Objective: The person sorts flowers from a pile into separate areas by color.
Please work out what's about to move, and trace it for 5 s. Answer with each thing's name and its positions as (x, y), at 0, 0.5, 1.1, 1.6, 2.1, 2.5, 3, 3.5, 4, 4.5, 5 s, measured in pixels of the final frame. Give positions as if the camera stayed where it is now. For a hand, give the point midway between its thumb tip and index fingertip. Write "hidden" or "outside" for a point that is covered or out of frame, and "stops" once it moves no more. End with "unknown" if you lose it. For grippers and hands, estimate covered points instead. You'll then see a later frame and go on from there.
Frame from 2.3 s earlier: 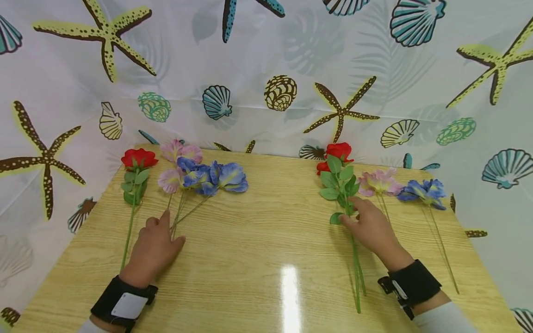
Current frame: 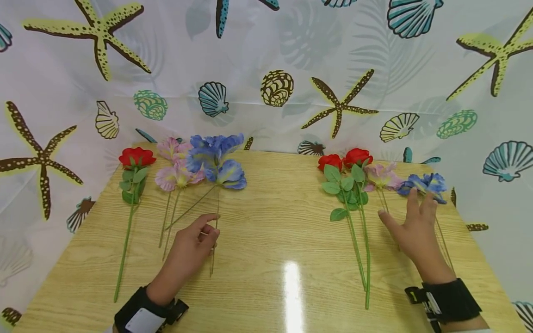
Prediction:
large blue iris: (217, 157) (240, 166) (272, 166) (286, 171) (287, 172) (294, 171) (304, 170) (315, 171) (328, 170) (361, 170) (403, 169)
left hand: (224, 221) (244, 232) (270, 238) (278, 242) (283, 244) (284, 246) (275, 242) (230, 217) (214, 217) (216, 223) (209, 218)
right hand: (394, 200) (359, 197) (310, 200) (282, 210) (283, 208) (290, 205) (298, 204) (310, 204) (324, 204) (354, 199) (394, 198)

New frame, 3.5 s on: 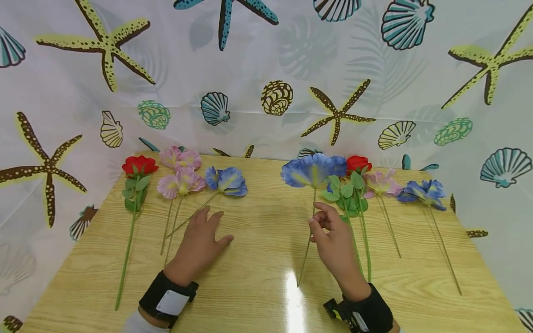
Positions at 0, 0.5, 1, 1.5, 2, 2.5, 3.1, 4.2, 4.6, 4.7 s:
large blue iris: (315, 176) (327, 175) (359, 175) (400, 174) (441, 180) (447, 186) stops
blue iris: (226, 183) (226, 183) (225, 183) (223, 186) (223, 189) (221, 191) (225, 192) (242, 170) (248, 165) (249, 163)
left hand: (232, 223) (215, 224) (218, 229) (211, 224) (211, 229) (211, 230) (214, 232) (236, 219) (245, 218) (249, 218)
right hand: (310, 209) (324, 209) (354, 204) (393, 203) (435, 207) (440, 213) (442, 213) (412, 200) (384, 198) (373, 197)

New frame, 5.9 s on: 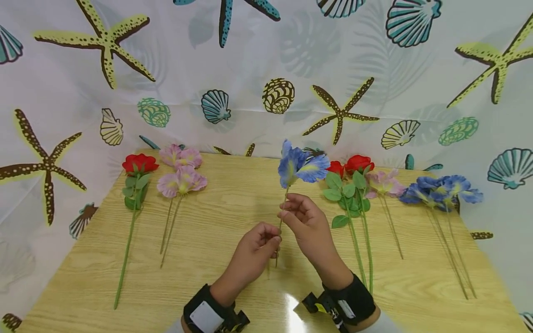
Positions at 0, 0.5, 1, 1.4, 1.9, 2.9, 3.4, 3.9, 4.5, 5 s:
blue iris: (298, 167) (300, 170) (313, 168) (320, 168) (354, 162) (470, 180) (466, 193) (461, 194) stops
pink iris: (182, 183) (182, 183) (182, 183) (182, 183) (182, 185) (193, 177) (205, 173) (225, 172) (236, 164) (238, 157)
left hand: (282, 232) (284, 234) (250, 221) (192, 212) (181, 222) (189, 213) (200, 211) (214, 212) (231, 211) (243, 209)
right hand: (285, 202) (286, 204) (298, 200) (311, 198) (348, 191) (471, 204) (457, 217) (451, 210) (452, 207) (424, 199)

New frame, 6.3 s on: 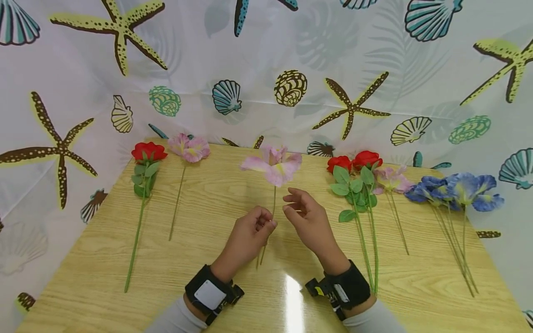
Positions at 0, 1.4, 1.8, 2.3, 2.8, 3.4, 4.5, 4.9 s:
pink iris: (276, 168) (310, 165) (327, 166) (377, 166) (417, 161) (409, 180) stops
pink iris: (189, 149) (189, 149) (189, 149) (189, 149) (189, 149) (188, 150) (222, 135) (254, 130)
left hand: (276, 219) (233, 195) (222, 194) (200, 199) (194, 205) (186, 213) (212, 202) (243, 204)
right hand: (287, 195) (299, 195) (315, 193) (370, 188) (414, 184) (407, 201) (388, 181) (363, 177)

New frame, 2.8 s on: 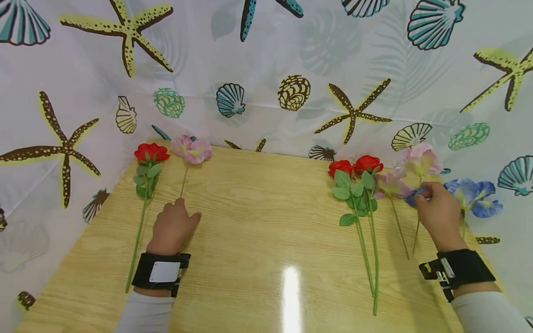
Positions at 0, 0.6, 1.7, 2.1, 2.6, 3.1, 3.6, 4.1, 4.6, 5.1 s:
pink iris: (419, 166) (411, 185) stops
pink iris: (192, 151) (192, 152) (226, 137) (258, 133) (287, 135) (308, 144) (315, 149) (320, 151) (333, 152) (360, 154)
left hand: (196, 206) (189, 214) (215, 204) (246, 206) (274, 216) (288, 232) (291, 238) (295, 241) (289, 227) (276, 216)
right hand: (415, 188) (408, 205) (389, 185) (365, 181) (330, 183) (308, 185) (299, 194) (303, 196) (315, 196) (343, 197)

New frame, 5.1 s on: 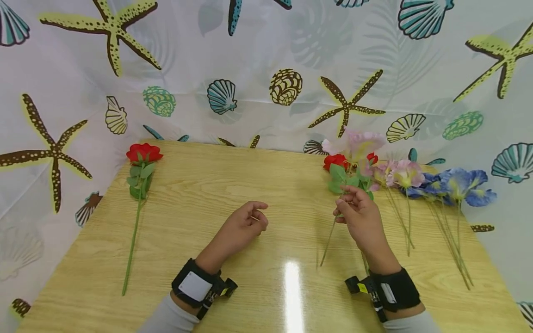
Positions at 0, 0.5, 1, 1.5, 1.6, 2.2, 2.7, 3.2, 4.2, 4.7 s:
pink iris: (353, 148) (393, 153) (419, 163) (412, 167) stops
red rose with leafy stem: (141, 182) (141, 182) (141, 182) (141, 182) (139, 183) (138, 184) (166, 178) (194, 167) (266, 164) (295, 168)
left hand: (271, 212) (252, 201) (224, 200) (164, 223) (158, 226) (139, 235) (157, 224) (193, 215) (261, 225) (284, 234)
right hand: (337, 191) (387, 191) (411, 193) (408, 201) (407, 201) (411, 200) (420, 203) (415, 199) (329, 193) (294, 201)

